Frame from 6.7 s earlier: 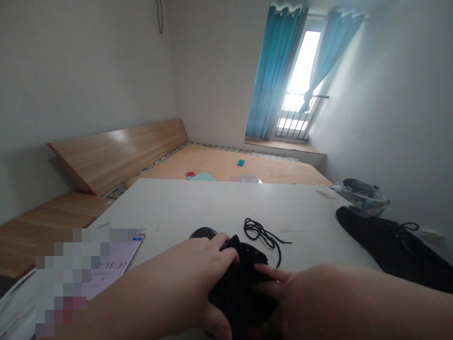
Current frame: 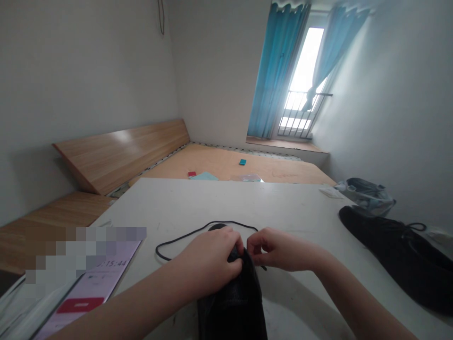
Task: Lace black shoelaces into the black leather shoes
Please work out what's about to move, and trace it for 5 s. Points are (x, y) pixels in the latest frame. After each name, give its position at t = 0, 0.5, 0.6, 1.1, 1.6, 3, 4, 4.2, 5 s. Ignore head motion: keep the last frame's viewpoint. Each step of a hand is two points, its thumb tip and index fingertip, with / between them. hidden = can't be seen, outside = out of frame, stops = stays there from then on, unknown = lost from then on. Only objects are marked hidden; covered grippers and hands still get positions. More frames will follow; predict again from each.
black shoelace: (204, 227) (204, 227) (204, 227) (238, 235) (203, 239) (201, 242) (211, 247) (228, 253) (229, 236)
left hand: (238, 261)/(241, 260) (238, 258)/(240, 261) (237, 255)/(239, 261) (231, 212)/(240, 222) (185, 252)/(190, 263) (189, 192)/(185, 200) (198, 188)/(213, 187) (210, 224)/(209, 240) (221, 212)/(223, 219)
right hand: (252, 265)/(256, 268) (249, 264)/(253, 264) (247, 263)/(252, 261) (253, 214)/(255, 233) (210, 245)/(211, 255) (219, 223)/(227, 226) (220, 238)/(225, 239) (279, 204)/(281, 212) (223, 207)/(226, 217)

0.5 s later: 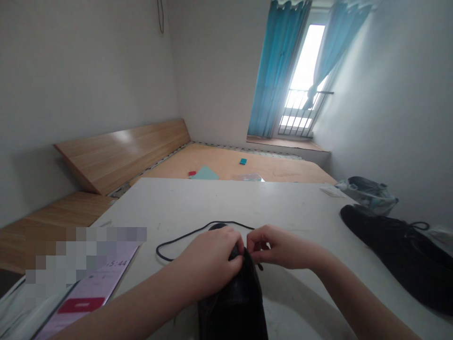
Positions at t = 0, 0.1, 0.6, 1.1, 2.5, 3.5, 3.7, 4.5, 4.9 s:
black shoelace: (204, 227) (204, 227) (239, 235) (203, 239) (201, 242) (211, 248) (228, 254) (230, 236) (230, 236)
left hand: (238, 258)/(241, 261) (238, 255)/(239, 261) (231, 211)/(240, 222) (185, 252)/(190, 263) (189, 192)/(185, 200) (197, 188)/(213, 187) (210, 224)/(208, 240) (220, 212)/(223, 219) (218, 203)/(226, 192)
right hand: (250, 264)/(254, 264) (248, 263)/(253, 261) (253, 214)/(255, 233) (210, 245)/(211, 255) (219, 223)/(227, 226) (220, 238)/(225, 239) (280, 204)/(281, 212) (223, 207)/(226, 217) (222, 201)/(217, 212)

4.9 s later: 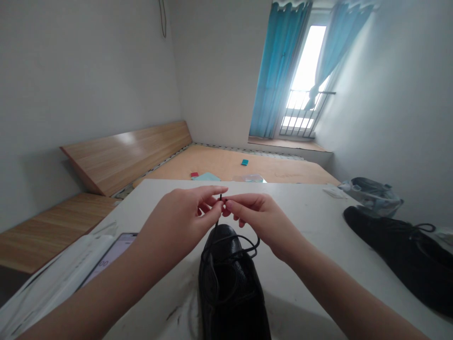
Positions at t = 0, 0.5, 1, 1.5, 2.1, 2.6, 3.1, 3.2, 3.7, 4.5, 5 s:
black shoelace: (234, 237) (239, 237) (244, 247) (255, 255) (262, 257) (269, 250) (241, 235) (260, 266) (256, 216) (253, 206) (236, 249)
left hand: (221, 204)/(229, 194) (232, 207)/(234, 216) (234, 211)/(232, 224) (222, 203)/(216, 222) (227, 202)/(221, 219) (228, 248)/(239, 228) unknown
right hand: (225, 203)/(220, 214) (231, 204)/(238, 224) (235, 207)/(230, 252) (228, 212)/(237, 234) (232, 211)/(242, 233) (276, 214)/(293, 228) (239, 225)/(256, 277) (260, 208)/(283, 262) (278, 169)/(298, 189) (268, 166)/(263, 180) (298, 154)/(289, 159)

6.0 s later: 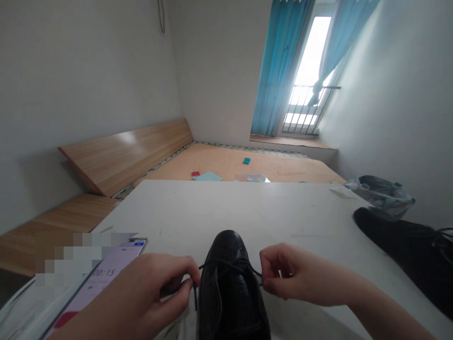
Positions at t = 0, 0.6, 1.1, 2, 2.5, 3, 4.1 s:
black leather shoe: (231, 289) (231, 289) (233, 290) (236, 297) (233, 305) stops
black shoelace: (230, 264) (230, 263) (230, 265) (234, 266) (262, 267) (240, 261) (251, 267)
left hand: (191, 282)/(194, 296) (197, 283)/(190, 298) (205, 280)/(223, 279) (212, 267)/(223, 273) (258, 214)/(256, 224) (250, 210)/(247, 217) (243, 205)/(251, 208)
right hand: (269, 286)/(274, 286) (259, 288)/(263, 289) (263, 288)/(242, 282) (251, 261)/(250, 272) (258, 212)/(256, 211) (240, 219)/(254, 218) (251, 223)/(259, 253)

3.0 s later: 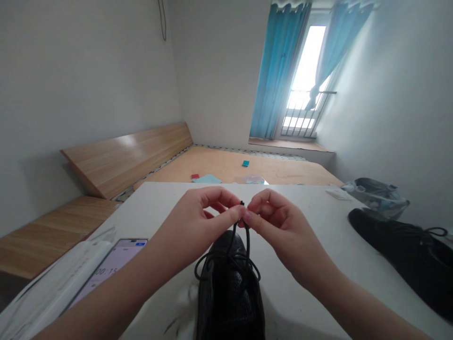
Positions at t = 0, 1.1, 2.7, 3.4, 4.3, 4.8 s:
black shoelace: (236, 253) (245, 258) (254, 261) (243, 219) (230, 266) (233, 263)
left hand: (245, 208)/(242, 215) (239, 203)/(246, 207) (231, 258)/(240, 266) (246, 235)/(231, 256) (203, 243)/(207, 260) (211, 268)/(203, 297)
right hand: (236, 215)/(249, 215) (246, 219)/(253, 246) (260, 204)/(271, 245) (242, 180)/(244, 194) (257, 245)/(255, 255) (274, 290)/(271, 296)

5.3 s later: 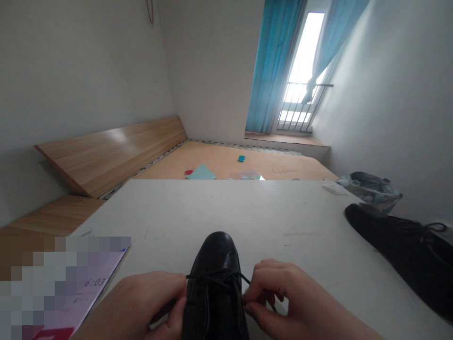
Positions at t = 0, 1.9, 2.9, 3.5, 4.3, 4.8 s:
black leather shoe: (215, 288) (219, 302) hidden hidden (208, 326) outside
black shoelace: (217, 276) (219, 281) hidden hidden (236, 270) (242, 262)
left hand: (184, 299)/(174, 323) (182, 321)/(204, 323) unknown
right hand: (260, 313)/(252, 319) (249, 312)/(239, 315) unknown

